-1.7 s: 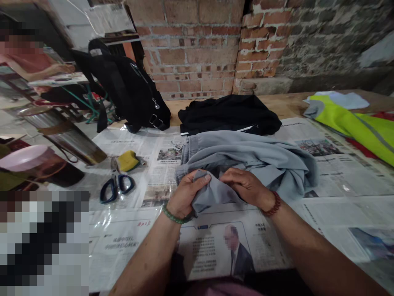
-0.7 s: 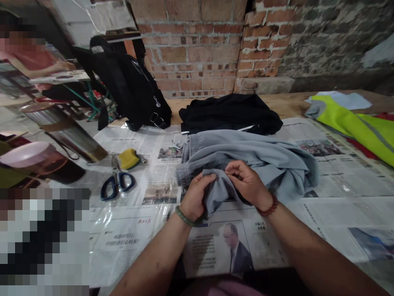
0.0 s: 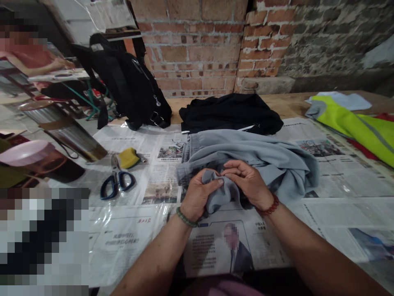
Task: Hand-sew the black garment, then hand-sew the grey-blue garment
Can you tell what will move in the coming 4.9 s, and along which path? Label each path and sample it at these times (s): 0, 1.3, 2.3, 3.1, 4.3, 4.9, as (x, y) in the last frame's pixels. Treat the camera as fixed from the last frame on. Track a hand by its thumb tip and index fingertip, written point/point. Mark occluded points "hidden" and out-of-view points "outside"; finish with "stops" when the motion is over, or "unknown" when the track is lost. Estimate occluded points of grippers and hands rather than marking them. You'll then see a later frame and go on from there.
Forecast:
sewing needle with thread: (220, 176) (235, 168) (287, 143) (220, 184) (225, 179) (225, 173)
left hand: (224, 181)/(218, 178) (220, 177)/(215, 176) (208, 174)/(204, 175) (209, 174)/(211, 173) (213, 186)/(226, 184) (220, 180)/(222, 174)
right hand: (225, 175)/(225, 167) (242, 161)/(241, 165) (289, 139)/(289, 137) (224, 186)/(222, 193) (227, 181)/(228, 181) (227, 173)/(228, 174)

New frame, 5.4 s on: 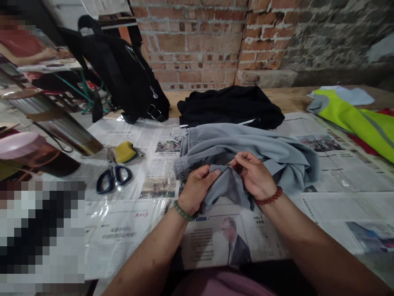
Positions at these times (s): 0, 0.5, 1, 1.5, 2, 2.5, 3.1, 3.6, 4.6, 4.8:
sewing needle with thread: (235, 160) (256, 146) (274, 138) (253, 145) hidden hidden (228, 154) (220, 170) (265, 142) (278, 135)
left hand: (224, 172)/(222, 174) (217, 173)/(215, 175) (211, 168)/(206, 171) (214, 170)/(212, 170) (217, 173)/(215, 172) (219, 174)/(217, 173) (219, 171)/(216, 173) (220, 172)/(216, 173) stops
right hand: (235, 156)/(238, 159) (259, 142)/(258, 145) (274, 136)/(275, 136) (255, 146)/(252, 144) (232, 171)/(222, 174) (227, 174)/(220, 176) (237, 162)/(230, 157) (223, 175)/(218, 173) (261, 142)/(260, 142) (273, 137)/(274, 138)

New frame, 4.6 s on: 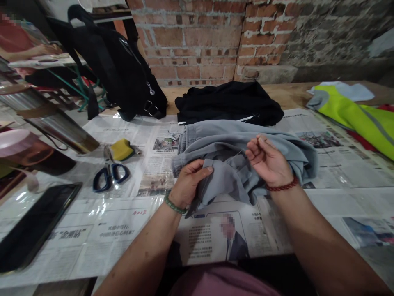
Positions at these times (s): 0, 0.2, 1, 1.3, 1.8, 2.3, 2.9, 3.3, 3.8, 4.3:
sewing needle with thread: (263, 138) (277, 131) (221, 175) (219, 173) (219, 170) (220, 169) (222, 169) (222, 165) stops
left hand: (214, 169)/(213, 168) (214, 169)/(212, 168) (212, 168)/(210, 165) (212, 169)/(211, 166) (216, 173)/(221, 168) (216, 172)/(222, 169) (217, 174)/(225, 172) (217, 175)/(226, 173) (216, 173)/(225, 171) (216, 173)/(217, 162)
right hand: (260, 139)/(259, 138) (272, 134)/(273, 134) (223, 178)/(223, 182) (222, 177)/(221, 180) (221, 176)/(222, 180) (222, 173)/(224, 178) (222, 171)/(217, 173) (226, 163)/(221, 168) (225, 163)/(220, 163) (224, 161)/(221, 160)

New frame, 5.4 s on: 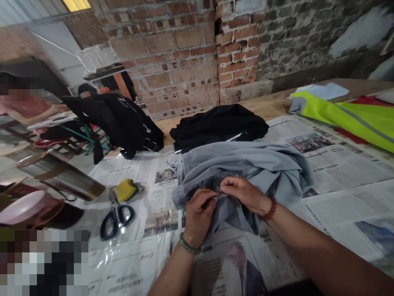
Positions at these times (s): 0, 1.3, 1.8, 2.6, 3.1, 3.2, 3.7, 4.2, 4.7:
sewing needle with thread: (219, 192) (223, 186) (224, 185) (218, 193) (223, 190) (225, 188) (224, 188) (227, 178) (239, 164)
left hand: (213, 200)/(220, 198) (218, 197)/(216, 195) (218, 197)/(216, 195) (218, 198)/(218, 196) (221, 200)/(221, 198) (222, 200)/(222, 199) (223, 202)/(223, 200) (225, 206)/(225, 202) (216, 198)/(216, 202)
right hand: (221, 188)/(220, 191) (226, 187)/(226, 185) (227, 186)/(232, 186) (221, 192)/(217, 192) (221, 184)/(226, 188) (223, 182)/(228, 186) (223, 193)/(221, 188) (226, 179)/(230, 182) (240, 164)/(240, 163)

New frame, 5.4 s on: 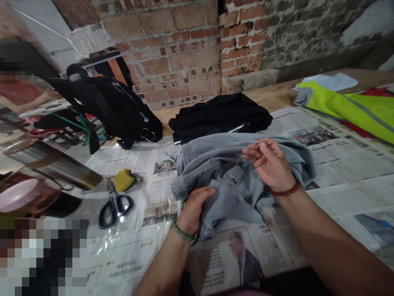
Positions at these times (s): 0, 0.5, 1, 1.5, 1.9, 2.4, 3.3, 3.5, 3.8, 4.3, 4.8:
sewing needle with thread: (258, 146) (223, 177) hidden hidden hidden (217, 178) (220, 180) (221, 177) (223, 175) (238, 157) (255, 147)
right hand: (261, 144)/(262, 144) (230, 177)/(221, 180) (228, 183)/(219, 187) (229, 183)/(220, 189) (227, 186)/(218, 189) (227, 181)/(219, 177) (223, 182)/(222, 184) (226, 176)/(226, 179) (228, 173)/(229, 176) (240, 158)/(240, 158) (257, 146)/(256, 146)

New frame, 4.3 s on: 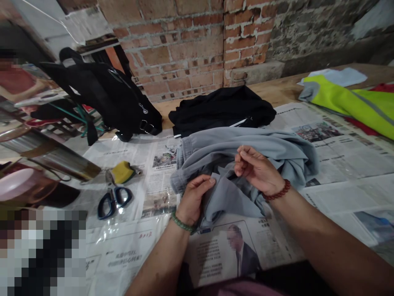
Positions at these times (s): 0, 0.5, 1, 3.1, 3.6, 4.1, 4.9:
grey-blue garment: (243, 161) (243, 163) (242, 163) (253, 200) (252, 206) (255, 216) (241, 211)
sewing needle with thread: (239, 151) (257, 141) (254, 143) hidden hidden hidden hidden
left hand: (216, 181)/(214, 182) (215, 182)/(213, 182) (216, 182)/(215, 181) (251, 260)/(251, 261) (262, 282)/(263, 272) outside (197, 233)/(201, 224)
right hand: (241, 152)/(241, 152) (259, 140)/(259, 140) (255, 142)/(255, 142) unknown

